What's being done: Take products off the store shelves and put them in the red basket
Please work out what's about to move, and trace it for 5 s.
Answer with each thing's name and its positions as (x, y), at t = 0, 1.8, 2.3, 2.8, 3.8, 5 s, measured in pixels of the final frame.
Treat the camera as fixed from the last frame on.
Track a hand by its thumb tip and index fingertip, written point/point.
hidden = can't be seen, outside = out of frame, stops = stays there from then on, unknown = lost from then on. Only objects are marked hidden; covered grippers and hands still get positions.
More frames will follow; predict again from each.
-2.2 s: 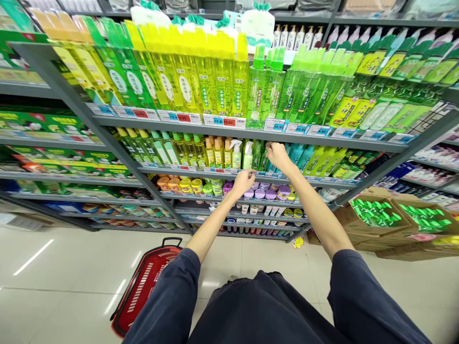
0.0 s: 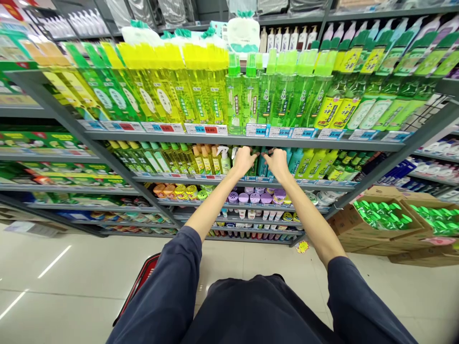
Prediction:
small green bottle with yellow label and green cap: hidden hidden hidden (139, 318) (44, 275) (222, 243)

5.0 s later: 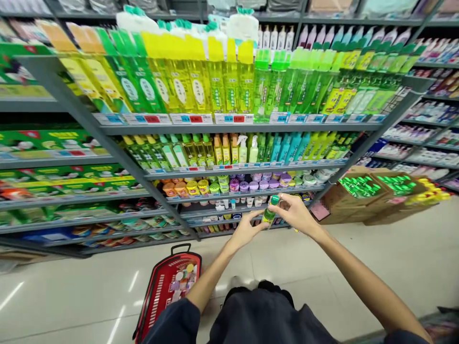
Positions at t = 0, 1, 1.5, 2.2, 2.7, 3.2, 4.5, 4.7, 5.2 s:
small green bottle with yellow label and green cap: (270, 211) (340, 209) (349, 230) (368, 156) (357, 143) (353, 143) (350, 144) (346, 145) (341, 145)
left hand: (269, 222)/(268, 210) (351, 217)/(343, 207) (362, 238)/(355, 231) (361, 166)/(352, 159) (352, 148)/(342, 148) (345, 150)/(338, 148) (328, 161)/(324, 159) (329, 161)/(325, 160) (343, 136)/(334, 133)
right hand: (267, 206)/(274, 208) (347, 213)/(337, 204) (355, 233)/(348, 226) (375, 150)/(378, 151) (358, 141)/(359, 142) (355, 140)/(357, 141) (346, 139)/(347, 142) (342, 140)/(343, 143) (340, 137)/(336, 137)

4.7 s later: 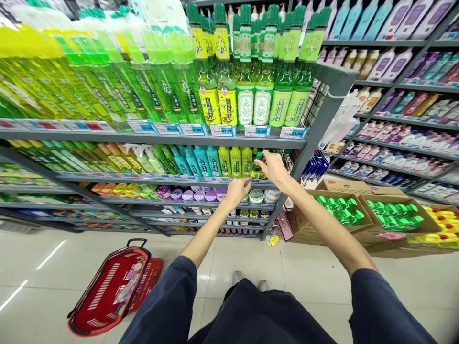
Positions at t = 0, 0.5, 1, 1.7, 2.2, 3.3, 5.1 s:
left hand: (251, 182)/(252, 178) (250, 153)/(246, 148) (248, 150)/(247, 155) (249, 151)/(246, 158) (249, 153)/(247, 154) (260, 154)/(255, 153) unknown
right hand: (253, 159)/(258, 162) (253, 154)/(257, 152) (257, 153)/(256, 152) (256, 154)/(256, 153) (262, 150)/(267, 155) (272, 154)/(271, 152) unknown

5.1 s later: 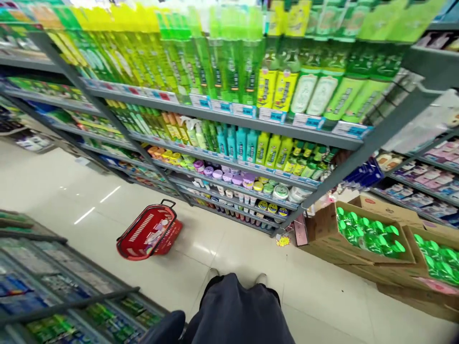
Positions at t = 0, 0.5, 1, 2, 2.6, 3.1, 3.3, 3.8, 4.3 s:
small round jar with purple lid: hidden hidden hidden (140, 232) (50, 194) (43, 190) (67, 185) (107, 193) (126, 206)

